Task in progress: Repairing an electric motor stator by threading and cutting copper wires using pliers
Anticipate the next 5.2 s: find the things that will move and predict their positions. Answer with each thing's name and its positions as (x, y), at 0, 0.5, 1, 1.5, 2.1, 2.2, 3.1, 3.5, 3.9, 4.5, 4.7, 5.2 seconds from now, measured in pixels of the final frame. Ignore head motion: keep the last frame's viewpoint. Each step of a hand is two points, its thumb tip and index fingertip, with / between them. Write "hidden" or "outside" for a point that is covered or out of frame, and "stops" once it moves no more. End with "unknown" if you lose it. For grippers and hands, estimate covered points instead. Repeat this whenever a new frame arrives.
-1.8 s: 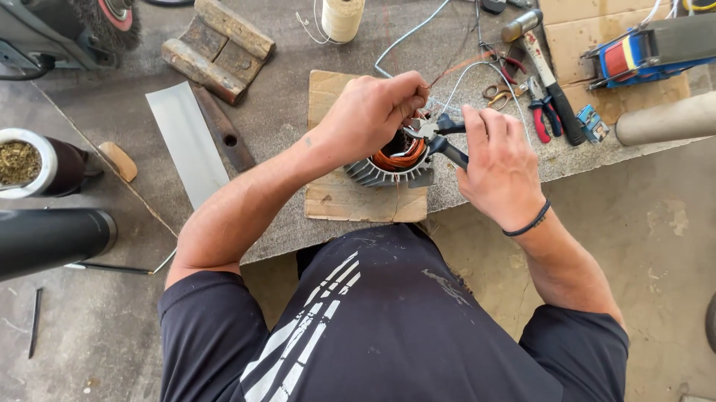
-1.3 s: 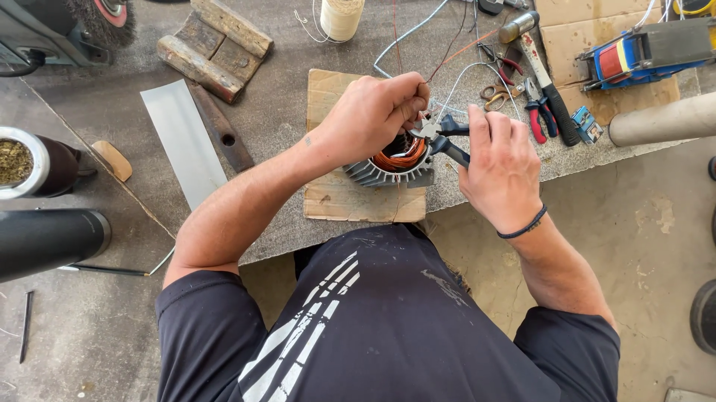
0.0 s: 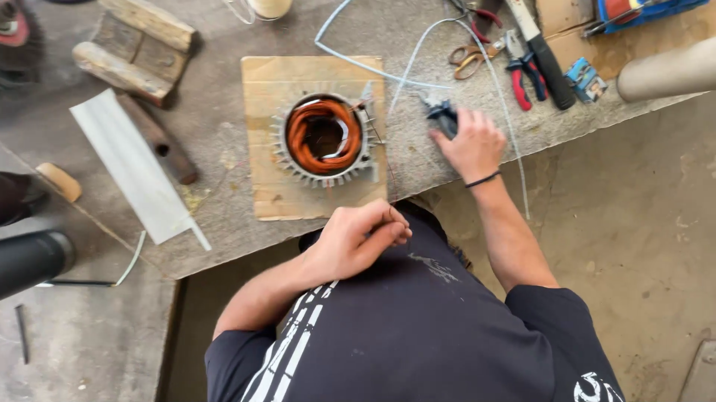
thin copper wire offcut: (393, 190) (448, 175) (313, 254) (220, 185) hidden hidden (228, 201) stops
left hand: (402, 230)/(406, 236) (447, 178)/(443, 189) (276, 283)/(284, 276) (220, 212)/(201, 221) (223, 190)/(217, 184) (223, 190)/(217, 184) (400, 131)/(410, 109) (394, 164)/(402, 133) (407, 193)/(416, 174) (431, 224)/(436, 221) (393, 243)/(396, 236) (268, 259)/(272, 263)
right hand: (430, 135)/(458, 113) (445, 147)/(443, 154) (505, 66)/(499, 85) (435, 85)/(444, 93) (443, 94)/(446, 99) (446, 101)/(448, 102) (440, 91)/(441, 89) (482, 117)/(475, 109) (490, 163)/(489, 139) (440, 220)/(437, 215) (391, 242)/(390, 239) (348, 253)/(340, 246)

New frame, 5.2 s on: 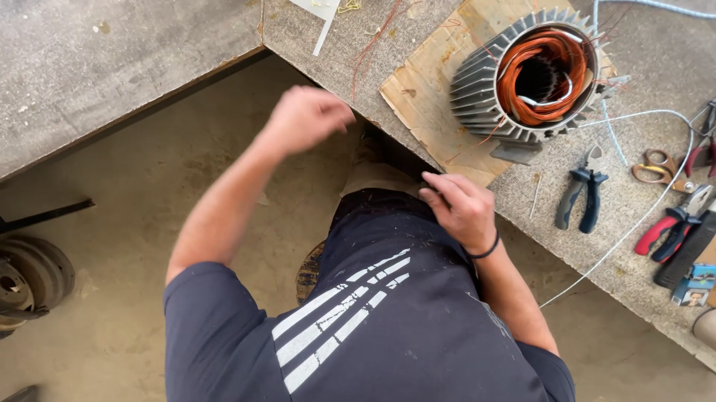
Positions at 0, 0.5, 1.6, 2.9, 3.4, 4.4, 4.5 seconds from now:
long thin white sleeving: (687, 125) (687, 125) (668, 227) (526, 149) (532, 151) (545, 153) (550, 153)
short thin white sleeving piece: (535, 195) (535, 195) (535, 195) (540, 181) (530, 203) (518, 215) (521, 215)
left hand: (359, 120)/(357, 125) (372, 48)/(375, 45) (533, 201)/(558, 185) (512, 204)/(511, 201) (521, 199)/(520, 197) (526, 207)/(524, 208) (530, 207)/(528, 208)
right hand: (425, 189)/(427, 176) (554, 220)/(554, 219) (662, 125)/(648, 134) (536, 194)/(547, 203) (532, 203)/(533, 205) (530, 212)/(530, 215) (550, 209)/(553, 211)

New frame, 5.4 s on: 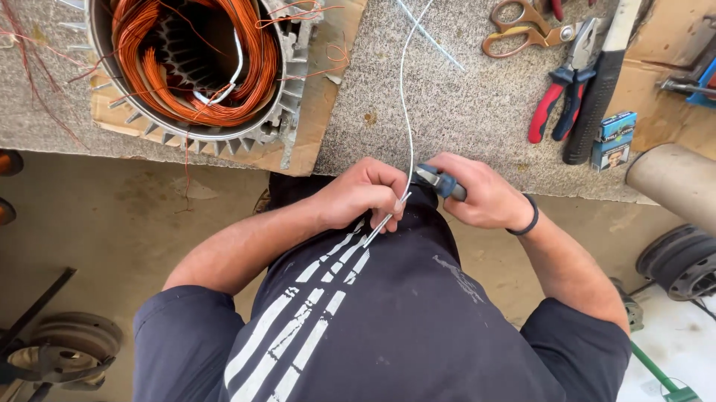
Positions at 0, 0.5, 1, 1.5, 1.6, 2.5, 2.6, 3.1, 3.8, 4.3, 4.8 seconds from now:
blue-handled cutting pliers: (441, 182) (422, 199) (407, 195) (443, 138) (443, 140) (462, 151) stops
long thin white sleeving: (404, 95) (401, 98) (377, 100) (393, 53) (393, 53) (415, 66) (412, 69) (377, 69) (374, 73) (403, 81) (416, 75)
short thin white sleeving piece: (387, 219) (373, 227) (355, 226) (382, 160) (384, 158) (401, 143) (396, 145) (367, 164) (364, 171) (370, 167) (388, 169)
short thin white sleeving piece: hidden hidden hidden (381, 159) (381, 155) (382, 126) stops
left hand: (400, 208)/(402, 215) (387, 216)/(388, 222) (372, 212)/(373, 219) (382, 151)/(381, 151) (379, 139)/(369, 143) (398, 140)/(399, 138) (393, 142)/(394, 140) (372, 154)/(375, 146) (373, 159)/(374, 153) (371, 160)/(372, 159) (388, 160)/(390, 161)
right hand: (453, 198)/(425, 173) (430, 203)/(401, 178) (413, 196)/(393, 180) (448, 162)/(458, 116) (435, 152)/(457, 110) (394, 151)/(404, 147) (391, 153)/(400, 149) (359, 163)/(377, 154) (370, 133)/(371, 139) (382, 136)/(382, 127) (427, 146)/(438, 111)

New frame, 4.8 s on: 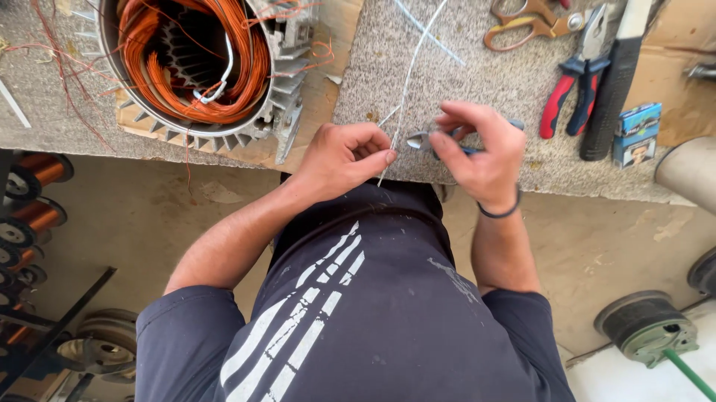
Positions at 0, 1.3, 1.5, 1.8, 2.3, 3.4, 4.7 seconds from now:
blue-handled cutting pliers: (450, 138) (438, 169) (431, 167) (429, 166) (455, 123) (461, 125) (461, 125)
long thin white sleeving: (412, 67) (429, 93) (423, 91) (417, 86) (382, 63) (436, 64) (444, 60)
short thin white sleeving piece: (387, 163) (388, 204) (381, 203) (375, 198) (371, 143) hidden (404, 149)
left hand: (387, 154)/(389, 155) (401, 191)/(402, 193) (396, 189)/(396, 192) (386, 187)/(387, 190) (369, 131)/(372, 130) (388, 120)/(382, 96) (411, 137)/(409, 132)
right hand: (425, 138)/(436, 103) (461, 180)/(419, 153) (454, 177)/(420, 152) (452, 172)/(435, 156) (478, 146)/(467, 94) (404, 140)/(411, 142) (407, 145)/(407, 141)

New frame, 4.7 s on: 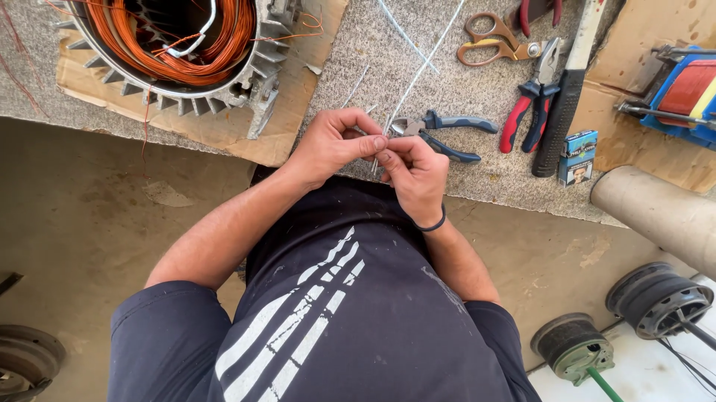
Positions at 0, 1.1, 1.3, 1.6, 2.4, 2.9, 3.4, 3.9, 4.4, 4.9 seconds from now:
blue-handled cutting pliers: (436, 131) (436, 131) (427, 132) (475, 145) (434, 167) (460, 118) (448, 121) (488, 148) (455, 107) (437, 115)
long thin white sleeving: (425, 65) (422, 58) (432, 59) (441, 72) (445, 52) outside stops
short thin white sleeving piece: (379, 151) (376, 150) (377, 158) (376, 178) (380, 180) (390, 128) (379, 90) hidden hidden hidden
long thick pale blue sleeving: (407, 37) (407, 37) (407, 37) (407, 37) (407, 37) (407, 37) (407, 37) outside outside (292, 1)
left hand: (387, 139)/(385, 134) (381, 145)/(380, 138) (383, 157)/(382, 151) (389, 171)/(390, 166) (387, 177)/(387, 174) (382, 136)/(376, 137) (367, 110)/(349, 107) (408, 33)/(418, 45) (443, 81)/(445, 73) (427, 104)/(437, 78)
right hand: (383, 147)/(383, 143) (399, 161)/(410, 145) (412, 152)/(443, 112) (455, 179)/(448, 148) (449, 189)/(420, 159) (473, 150)/(467, 94) (451, 138)/(467, 96) (456, 163)/(468, 137) (458, 132)/(476, 71) (443, 126)/(441, 101)

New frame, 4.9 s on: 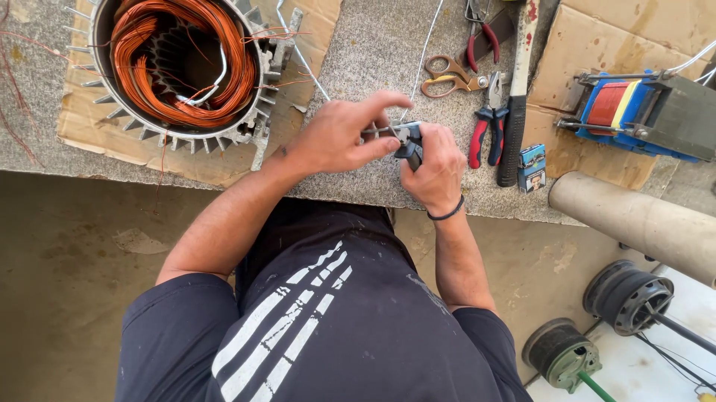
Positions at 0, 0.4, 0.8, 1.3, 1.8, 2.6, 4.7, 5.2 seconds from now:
blue-handled cutting pliers: (409, 143) (419, 144) (442, 156) (442, 152) (419, 145) (397, 152) (409, 155) (409, 155)
long thick pale blue sleeving: (308, 69) (301, 63) (294, 70) (302, 70) (293, 87) (285, 88) outside outside
left hand: (401, 135)/(407, 113) (402, 109)/(401, 117) (366, 139)/(376, 94) (338, 105)/(344, 102) (401, 128)/(403, 125) (376, 135)/(384, 123) (361, 88)/(370, 88) (362, 101)/(370, 96)
right hand: (415, 153)/(411, 131) (431, 153)/(426, 128) (440, 163)/(452, 139) (442, 168)/(451, 139) (418, 159)/(422, 116) (404, 161)/(396, 142) unknown

